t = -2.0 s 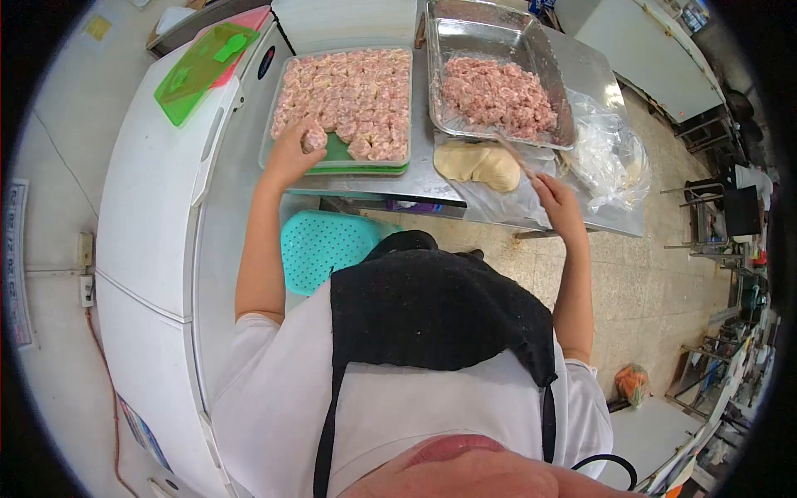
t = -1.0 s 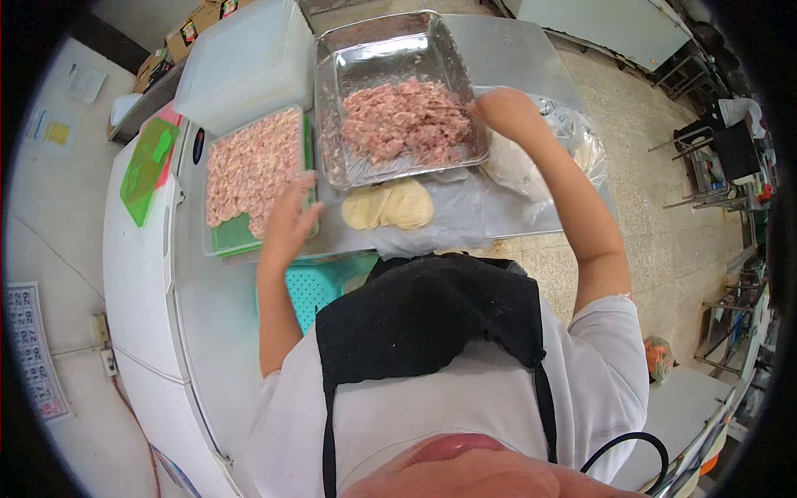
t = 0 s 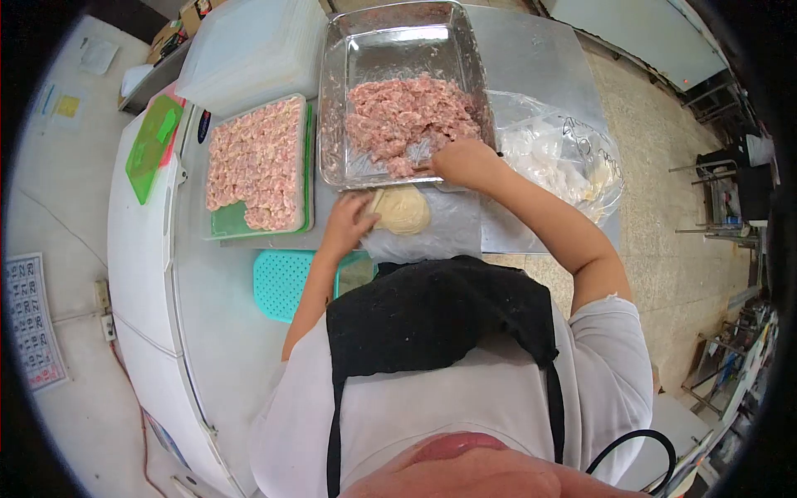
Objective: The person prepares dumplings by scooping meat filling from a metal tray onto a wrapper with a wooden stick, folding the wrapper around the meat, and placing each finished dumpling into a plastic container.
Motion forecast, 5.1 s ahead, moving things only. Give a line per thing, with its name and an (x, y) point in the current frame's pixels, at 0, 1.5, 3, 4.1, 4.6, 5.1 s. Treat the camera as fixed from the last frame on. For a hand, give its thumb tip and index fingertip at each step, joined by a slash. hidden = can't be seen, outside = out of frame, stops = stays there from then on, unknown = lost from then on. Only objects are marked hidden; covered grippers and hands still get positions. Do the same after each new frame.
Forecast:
wooden stick: (422, 166) (405, 162) (379, 129) (383, 144) (397, 129) (388, 177)
round dumpling wrapper: (377, 202) (366, 200) (341, 180) (332, 205) (342, 215) (299, 196)
left hand: (370, 206)/(368, 197) (354, 201)/(354, 197) (331, 173)/(345, 164) (321, 189)/(332, 184) (334, 215)/(346, 212) (281, 192)/(287, 178)
right hand: (442, 167)/(447, 164) (427, 156)/(431, 156) (397, 121)/(403, 122) (413, 149)/(424, 148) (424, 112)/(428, 114) (402, 170)/(416, 168)

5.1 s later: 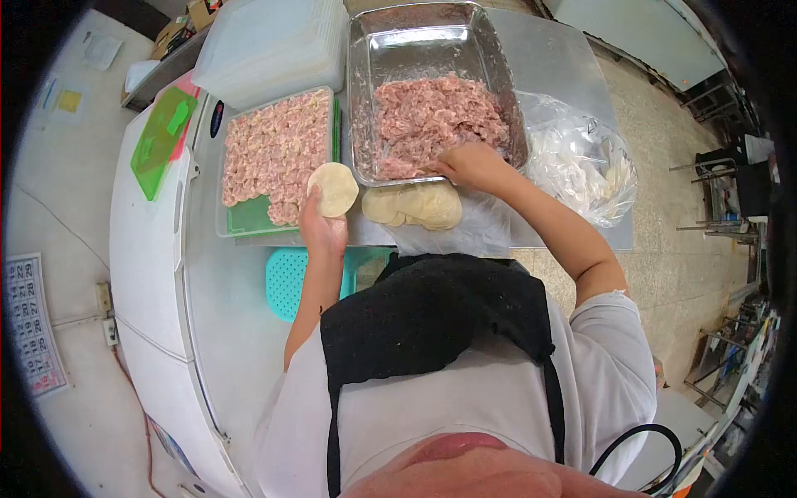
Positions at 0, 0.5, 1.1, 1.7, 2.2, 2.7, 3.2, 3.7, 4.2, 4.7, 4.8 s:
wooden stick: (425, 172) (407, 136) (420, 118) (458, 142) (474, 126) (416, 145) (305, 202) (448, 222) (469, 209) (441, 136) (433, 146)
round dumpling wrapper: (333, 189) (371, 129) (374, 113) (428, 135) (407, 129) (379, 143) (257, 208) (242, 216) (257, 206) hidden hidden
left hand: (315, 184)/(319, 171) (328, 111)/(368, 100) (342, 93)/(368, 85) (444, 148)/(439, 132) (429, 140)/(414, 124) (403, 156)/(391, 136) (281, 220)/(268, 195) (250, 218)/(227, 193) (264, 206)/(240, 175) (399, 217)/(395, 204) (424, 212)/(420, 200)
right hand: (440, 165)/(452, 164) (433, 144)/(443, 148) (461, 128)/(462, 124) (489, 143)/(477, 133) (507, 126)/(504, 125) (468, 154)/(460, 134) (344, 216)/(353, 200) (459, 250)/(460, 239) (480, 239)/(482, 223) (476, 130)/(486, 132) (464, 142)/(472, 140)

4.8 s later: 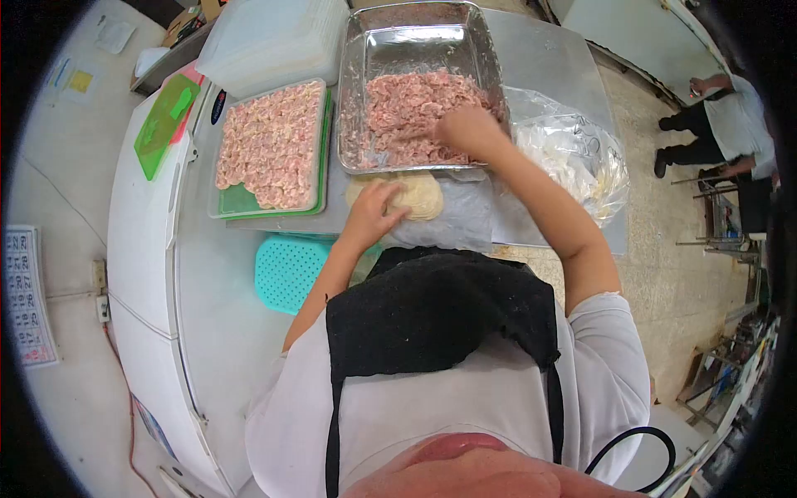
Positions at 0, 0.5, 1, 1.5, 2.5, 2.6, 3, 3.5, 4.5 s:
wooden stick: (416, 136) (435, 133) (386, 161) (404, 133) (407, 141) (416, 109) (414, 121) (421, 112) (458, 122)
round dumpling wrapper: hidden (372, 190) (365, 178) (357, 162) (365, 152) (350, 130) (372, 115) (384, 104) (386, 122)
left hand: (402, 199)/(399, 188) (404, 193)/(398, 180) (346, 172)/(355, 170) (338, 151)/(354, 144) (349, 137)/(366, 129) (332, 117)/(346, 105) (328, 98)/(368, 86) (351, 78)/(382, 76) (402, 127)/(393, 114)
right hand: (447, 133)/(455, 132) (455, 136)/(460, 135) (402, 158)/(415, 158) (423, 127)/(440, 135) (410, 136)/(424, 145) (426, 114)/(433, 127) (441, 126)/(448, 126) (464, 117)/(460, 108) (488, 116)/(484, 113)

